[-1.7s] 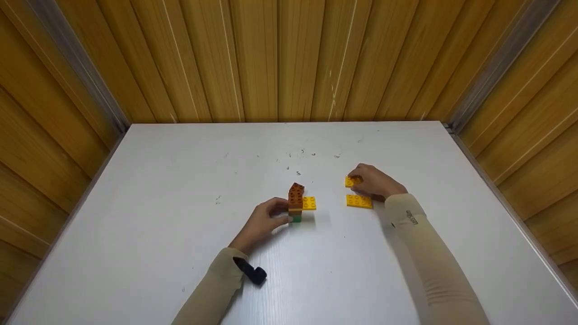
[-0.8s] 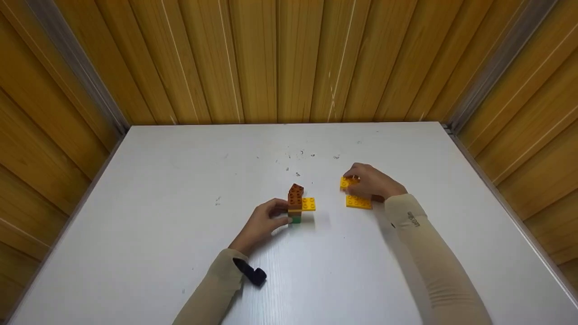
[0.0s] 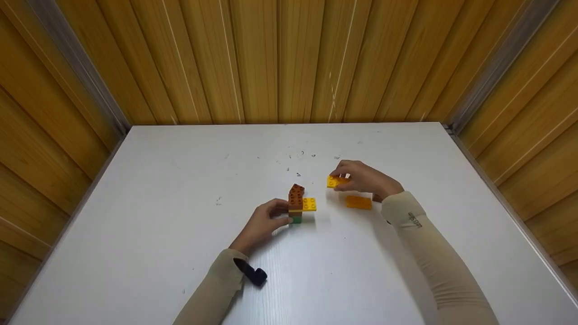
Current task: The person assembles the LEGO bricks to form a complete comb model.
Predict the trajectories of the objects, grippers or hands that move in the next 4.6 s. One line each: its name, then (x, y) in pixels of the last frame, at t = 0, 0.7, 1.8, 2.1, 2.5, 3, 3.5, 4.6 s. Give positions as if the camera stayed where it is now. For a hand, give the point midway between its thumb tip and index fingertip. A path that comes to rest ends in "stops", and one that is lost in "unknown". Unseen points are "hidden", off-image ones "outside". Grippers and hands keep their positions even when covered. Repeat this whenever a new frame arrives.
yellow 2x4 LEGO plate: (339, 182) (324, 185) (303, 195) stops
right hand: (337, 188) (321, 191) (302, 200) stops

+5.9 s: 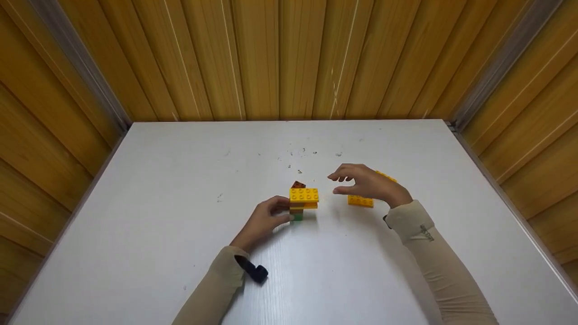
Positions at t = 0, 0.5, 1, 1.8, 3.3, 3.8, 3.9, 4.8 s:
brown 2x2 LEGO brick: hidden (381, 194) (381, 194) (381, 192) (370, 185) (355, 181) (352, 181) (327, 178)
right hand: (336, 190) (359, 188) (381, 190) (383, 200) (372, 192) (358, 186) (355, 186) (329, 185)

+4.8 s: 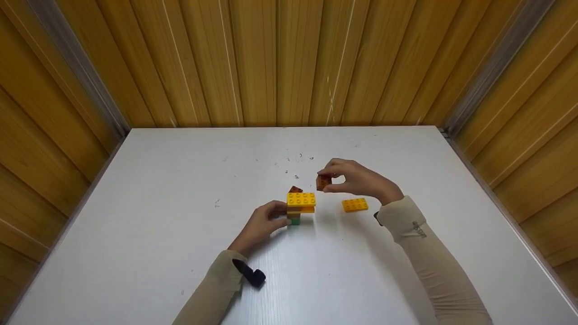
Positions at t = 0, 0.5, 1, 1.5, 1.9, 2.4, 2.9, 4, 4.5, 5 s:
brown 2x2 LEGO brick: (323, 182) (313, 185) (304, 188) (297, 192) (295, 194) stops
right hand: (326, 189) (316, 192) (306, 194) (300, 198) stops

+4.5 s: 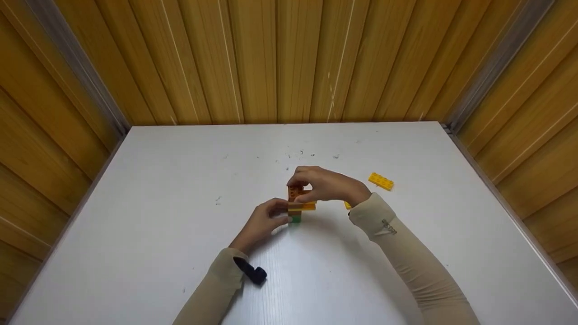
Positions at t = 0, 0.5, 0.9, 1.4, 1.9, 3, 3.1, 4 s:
yellow 2x4 LEGO plate: (348, 205) (348, 205) (348, 205) (348, 205) (348, 205) (354, 202) (354, 201) (346, 190)
right hand: (298, 199) (301, 198) (313, 194) (334, 194) (347, 197) (357, 206) (357, 206) (349, 197)

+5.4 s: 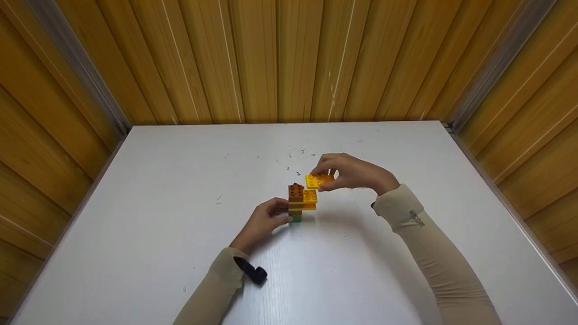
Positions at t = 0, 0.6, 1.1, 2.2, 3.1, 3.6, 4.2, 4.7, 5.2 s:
LEGO comb assembly with green base: (297, 209) (297, 209) (297, 209) (296, 209) (290, 208) (286, 208) stops
yellow 2x4 LEGO plate: (305, 197) (305, 198) (304, 200) (304, 201) (296, 201) (291, 202) stops
brown 2x2 LEGO brick: (296, 193) (296, 195) (295, 199) (295, 199) (287, 199) (283, 200) stops
yellow 2x4 LEGO plate: (319, 181) (306, 184) (302, 188) (301, 189) (295, 190) (290, 190) stops
left hand: (297, 214) (297, 214) (297, 214) (297, 214) (289, 216) (285, 216) stops
right hand: (320, 188) (307, 190) (303, 194) (304, 196) (296, 195) (299, 178) (306, 187) (301, 193) (307, 192)

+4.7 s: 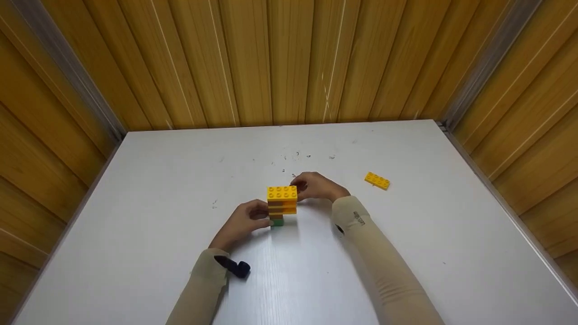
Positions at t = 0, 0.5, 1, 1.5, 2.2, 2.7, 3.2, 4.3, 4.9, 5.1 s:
brown 2x2 LEGO brick: (296, 188) (301, 189) (307, 186) (313, 176) (297, 176) (285, 186) (283, 188) stops
right hand: (297, 195) (302, 194) (310, 190) (317, 180) (302, 182) (290, 190) (288, 192) stops

